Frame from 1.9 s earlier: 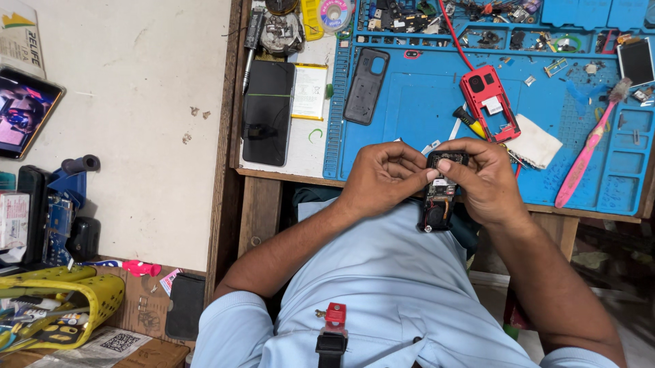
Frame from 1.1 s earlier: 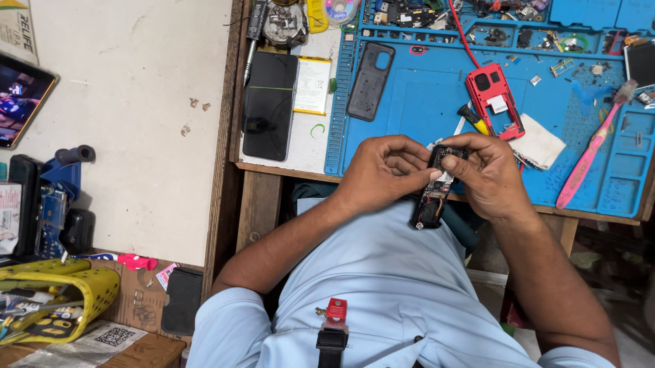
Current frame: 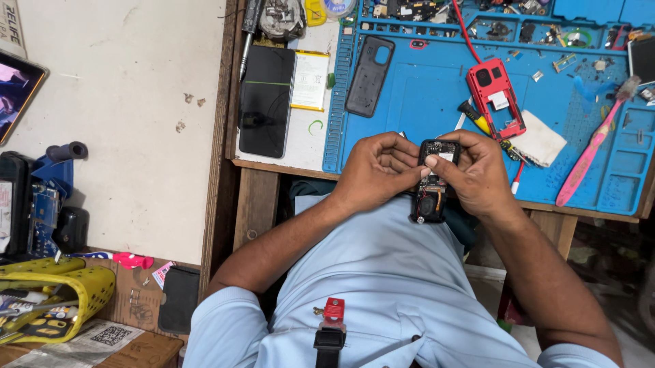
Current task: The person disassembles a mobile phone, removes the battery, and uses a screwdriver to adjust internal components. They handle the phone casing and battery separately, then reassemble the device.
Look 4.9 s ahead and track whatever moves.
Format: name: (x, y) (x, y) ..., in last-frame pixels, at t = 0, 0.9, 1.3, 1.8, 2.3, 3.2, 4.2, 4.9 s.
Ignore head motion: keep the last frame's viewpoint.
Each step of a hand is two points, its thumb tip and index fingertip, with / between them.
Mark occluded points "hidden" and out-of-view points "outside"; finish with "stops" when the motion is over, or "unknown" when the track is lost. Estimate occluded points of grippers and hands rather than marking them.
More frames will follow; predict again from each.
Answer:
black opened phone with exposed circuit board: (435, 181) (430, 177) (430, 176) (426, 175) (437, 174) (457, 155) (466, 162) (454, 163)
left hand: (425, 173)/(419, 160) (411, 158)/(417, 146) (418, 179)/(417, 162) (415, 176)/(410, 165) (418, 179)/(418, 159) (431, 177)/(434, 154) (441, 146)/(443, 131) (428, 125)/(438, 131)
right hand: (429, 160)/(432, 148) (439, 154)/(433, 145) (439, 156)/(436, 143) (427, 158)/(430, 143) (443, 157)/(451, 146) (463, 158)/(473, 157) (469, 149)/(484, 126) (465, 148)/(466, 122)

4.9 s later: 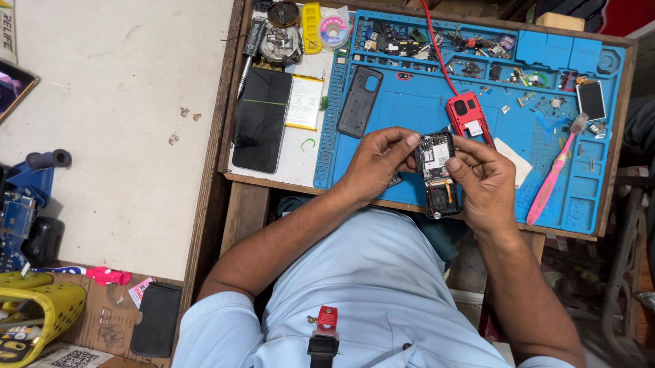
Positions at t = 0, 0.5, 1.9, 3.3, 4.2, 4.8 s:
black opened phone with exposed circuit board: (439, 174) (435, 173) (430, 182) (442, 176) (448, 180) (451, 179)
left hand: (415, 138)/(424, 145) (419, 140)/(427, 144) (430, 164)/(424, 162) (437, 178)/(441, 159) (423, 187)/(433, 176) (436, 190)/(440, 172)
right hand: (449, 160)/(449, 137) (448, 160)/(448, 141) (442, 157)/(446, 153) (445, 171)/(454, 159) (440, 184)/(457, 174) (448, 177)/(460, 160)

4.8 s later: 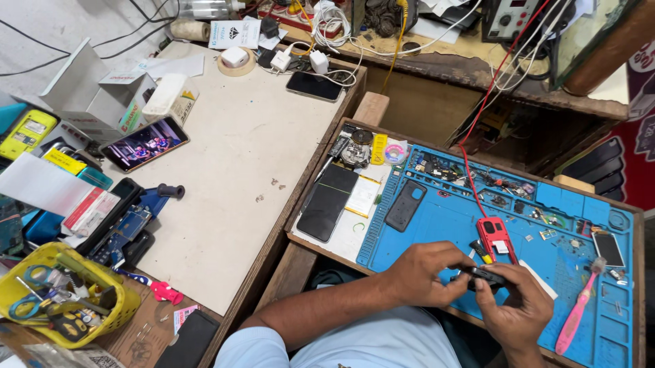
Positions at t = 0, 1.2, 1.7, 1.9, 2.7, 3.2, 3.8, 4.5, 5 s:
black opened phone with exposed circuit board: (482, 276) (481, 281) (470, 278) (467, 278) (463, 274) (432, 249) (406, 235) (407, 247) (445, 249)
slim metal tweezers: (477, 264) (477, 264) (477, 264) (477, 264) (477, 264) (477, 264) (477, 264) (503, 264) (561, 257)
left hand: (468, 279)/(472, 265) (468, 278)/(467, 266) (463, 257)/(464, 251) (460, 251)/(465, 248) (458, 243)/(467, 244) (425, 213)/(459, 225) (396, 197)/(431, 205) (402, 207)/(436, 224) (438, 204)/(480, 226)
right hand: (480, 277)/(491, 264) (477, 273)/(480, 267) (481, 267)/(482, 256) (481, 265)/(481, 255) (477, 261)/(481, 247) (504, 254)/(515, 248) (493, 277)/(476, 252) (494, 261)/(496, 255) (544, 254)/(548, 250)

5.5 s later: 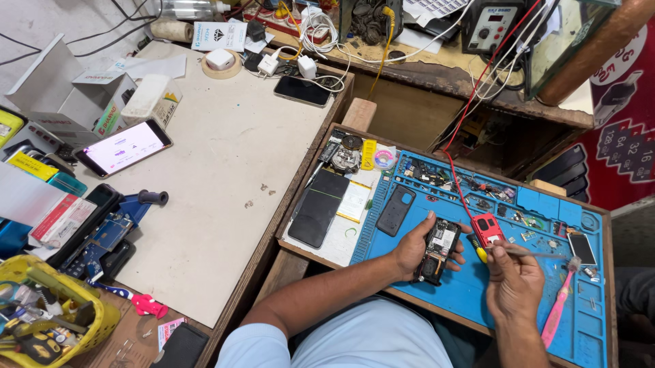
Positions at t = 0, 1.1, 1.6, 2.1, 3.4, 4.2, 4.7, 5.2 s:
black opened phone with exposed circuit board: (438, 251) (465, 262) (471, 265) (472, 267) (469, 268) (458, 267) (449, 258) (446, 262)
slim metal tweezers: (532, 254) (528, 290) (528, 293) (539, 292) (540, 292) (549, 265) (510, 247) (512, 240)
left hand: (429, 211)/(468, 230) (457, 223)/(496, 242) (466, 230)/(500, 246) (468, 232)/(499, 253) (463, 226)/(498, 246) (453, 227)/(488, 246) (439, 218)/(475, 233) (442, 222)/(474, 239)
right hand: (501, 252)/(507, 249) (496, 254)/(507, 254) (498, 253)/(508, 256) (504, 254)/(511, 258) (509, 251)/(514, 253) (508, 264)/(511, 261) (490, 268)/(506, 241) (491, 253)/(496, 253)

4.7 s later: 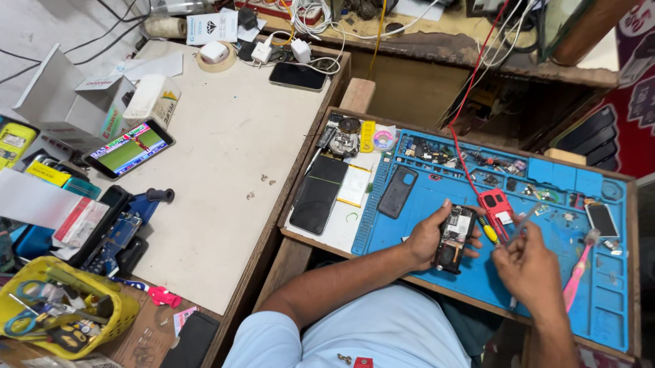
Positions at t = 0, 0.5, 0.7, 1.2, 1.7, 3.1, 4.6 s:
black opened phone with exposed circuit board: (454, 239) (452, 243) (454, 245) (455, 247) (460, 242) (458, 247) (474, 235)
slim metal tweezers: (520, 225) (521, 218) (517, 217) (498, 211) (491, 226) (470, 202) (470, 202)
left hand: (444, 198)/(482, 212) (447, 202)/(481, 218) (460, 211)/(482, 223) (468, 224)/(484, 222) (466, 217)/(483, 219) (468, 220)/(484, 228) (459, 208)/(497, 225)
right hand: (498, 248)/(516, 219) (499, 232)/(504, 232) (499, 234)/(503, 233) (489, 239)/(495, 233) (483, 250)/(491, 242) (485, 256)/(481, 225) (481, 235)/(503, 219)

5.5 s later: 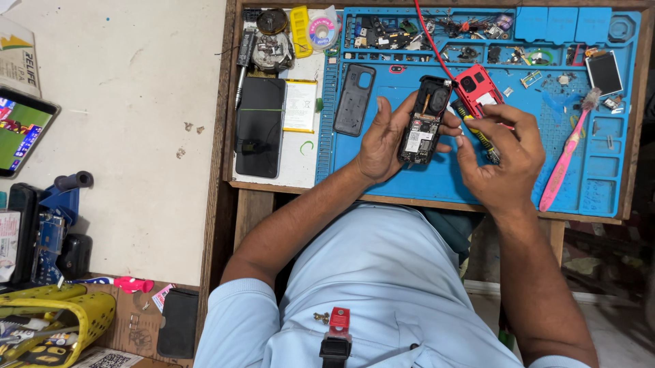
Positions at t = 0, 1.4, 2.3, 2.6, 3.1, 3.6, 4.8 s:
black opened phone with exposed circuit board: (425, 121) (401, 114) (448, 111) (449, 114) (444, 117) (446, 111) (449, 104)
left hand: (375, 100)/(443, 92) (397, 108)/(412, 88) (423, 120)/(425, 110) (424, 121)/(429, 111) (425, 123)/(431, 111) (427, 125)/(432, 108) (416, 126)/(425, 120)
right hand: (461, 137)/(473, 125) (415, 147)/(425, 119) (439, 132)/(437, 117) (437, 137)/(438, 126) (434, 138)/(436, 126) (441, 134)/(442, 121) (443, 130)/(442, 116)

